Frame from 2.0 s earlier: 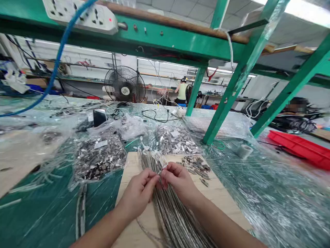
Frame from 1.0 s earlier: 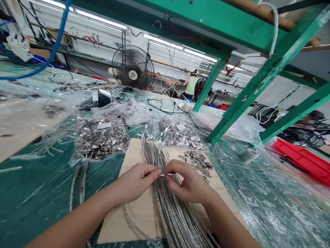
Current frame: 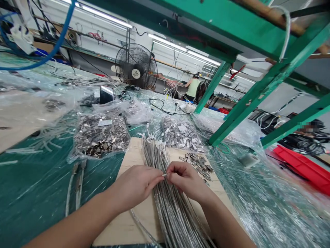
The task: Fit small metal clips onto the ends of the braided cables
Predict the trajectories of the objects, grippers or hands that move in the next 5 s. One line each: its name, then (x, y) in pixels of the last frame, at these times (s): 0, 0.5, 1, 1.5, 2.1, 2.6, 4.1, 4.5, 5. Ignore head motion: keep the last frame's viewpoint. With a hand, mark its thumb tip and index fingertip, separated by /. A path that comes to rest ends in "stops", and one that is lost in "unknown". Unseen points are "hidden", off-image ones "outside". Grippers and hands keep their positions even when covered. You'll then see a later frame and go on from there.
braided silver cable: (135, 218) (129, 221) (124, 215) (126, 209) (125, 213) (128, 216) (125, 215) stops
long metal clip: hidden hidden hidden hidden (182, 154) (168, 162) (161, 165) stops
left hand: (163, 177)/(161, 186) (164, 174)/(166, 168) (167, 179)/(168, 191) (159, 162)/(155, 176) (160, 158)/(159, 171) (164, 166)/(159, 181) (158, 165)/(148, 180) (159, 167)/(147, 181) (158, 167)/(146, 179)
right hand: (169, 176)/(168, 180) (166, 171)/(167, 176) (165, 178)/(169, 183) (191, 156)/(189, 158) (180, 156)/(177, 150) (172, 159)/(170, 159) (164, 163)/(164, 161) stops

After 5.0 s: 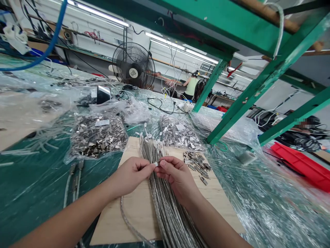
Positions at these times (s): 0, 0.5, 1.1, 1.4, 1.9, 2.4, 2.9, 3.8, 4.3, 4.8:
braided silver cable: (123, 211) (123, 211) (122, 212) (123, 210) (122, 212) (124, 211) (129, 207) (124, 211) (122, 212) (122, 214)
left hand: (156, 165)/(143, 177) (155, 163)/(149, 176) (157, 163)/(154, 176) (156, 161)/(155, 166) (156, 160)/(152, 171) (156, 160)/(154, 173) (156, 164)/(156, 174) (159, 163)/(158, 172) stops

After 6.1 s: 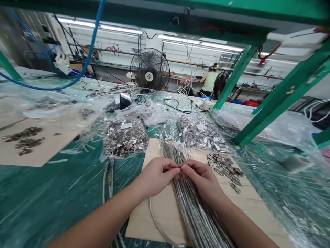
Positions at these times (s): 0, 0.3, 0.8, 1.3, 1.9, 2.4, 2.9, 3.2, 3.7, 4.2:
braided silver cable: (151, 211) (153, 209) (156, 206) (162, 206) (163, 209) (166, 210) (165, 211) stops
long metal clip: (180, 166) (182, 166) (184, 166) (187, 166) (189, 166) stops
small metal clip cover: hidden hidden (129, 137) (179, 164) (182, 166) (182, 164) (184, 166) stops
left hand: (180, 168)/(181, 175) (135, 147)/(133, 151) (134, 142)/(132, 138) (181, 166)/(177, 163) (182, 168)/(181, 168) (181, 166)/(184, 163) (183, 168)/(186, 164) (184, 170)/(189, 167) stops
right hand: (182, 166)/(180, 171) (184, 164)/(181, 167) (185, 163)/(183, 168) (190, 161)/(186, 166) (191, 162)/(188, 167) (194, 160)/(191, 165) (193, 160)/(191, 167) stops

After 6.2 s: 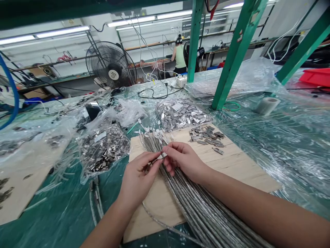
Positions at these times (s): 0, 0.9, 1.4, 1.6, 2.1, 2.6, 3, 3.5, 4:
braided silver cable: (146, 210) (141, 208) (142, 206) (142, 207) (141, 208) (142, 211) (141, 210) (141, 214) (141, 223)
long metal clip: (164, 154) (162, 156) (162, 154) (162, 156) (162, 158) (163, 160) (162, 160) (161, 161) hidden
left hand: (160, 160)/(164, 155) (156, 157)/(160, 169) (158, 158)/(162, 168) (158, 159)/(161, 169) (159, 159)/(160, 174) (160, 162)/(160, 174) (158, 164)/(160, 176) (161, 162)/(163, 173) (159, 171)/(159, 185)
right hand: (162, 148)/(164, 155) (162, 148)/(166, 160) (161, 149)/(166, 160) (161, 150)/(166, 159) (158, 157)/(163, 163) (159, 151)/(165, 165) (160, 151)/(164, 167) (159, 152)/(163, 167) (159, 168)/(169, 177)

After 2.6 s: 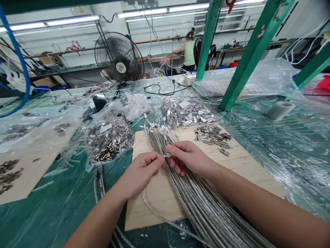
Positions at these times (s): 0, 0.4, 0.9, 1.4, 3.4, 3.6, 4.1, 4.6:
braided silver cable: (145, 203) (144, 201) (144, 205) (143, 214) (125, 224) stops
long metal clip: (168, 155) (168, 155) (167, 156) hidden (110, 167) stops
left hand: (165, 157)/(164, 169) (163, 158)/(164, 171) (166, 157)/(167, 168) (164, 166)/(163, 179) unknown
right hand: (165, 146)/(170, 161) (166, 146)/(168, 163) (165, 147)/(168, 162) (164, 162)/(173, 172) (169, 145)/(169, 146) (168, 147)/(168, 147) stops

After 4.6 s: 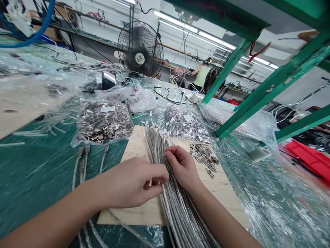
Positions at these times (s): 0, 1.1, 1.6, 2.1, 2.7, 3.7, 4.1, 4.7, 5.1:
braided silver cable: (164, 196) (134, 204) (129, 210) (123, 212) (122, 207) (123, 203) (124, 199) (122, 192) (124, 201)
long metal clip: hidden hidden hidden hidden hidden hidden hidden (192, 147) (160, 172)
left hand: (158, 186)/(163, 189) (160, 147)/(163, 145) (166, 161)/(168, 155) (162, 162)/(161, 167) (166, 160)/(162, 173) (162, 152)/(161, 162) (154, 142)/(161, 149) (134, 125)/(139, 131) (154, 139)/(159, 152)
right hand: (168, 153)/(165, 152) (169, 151)/(167, 151) (172, 150)/(172, 154) (167, 161)/(167, 163) (167, 161)/(167, 161) (181, 149)/(178, 150) (201, 161)/(199, 160) (193, 153)/(188, 148) (173, 157)/(172, 156)

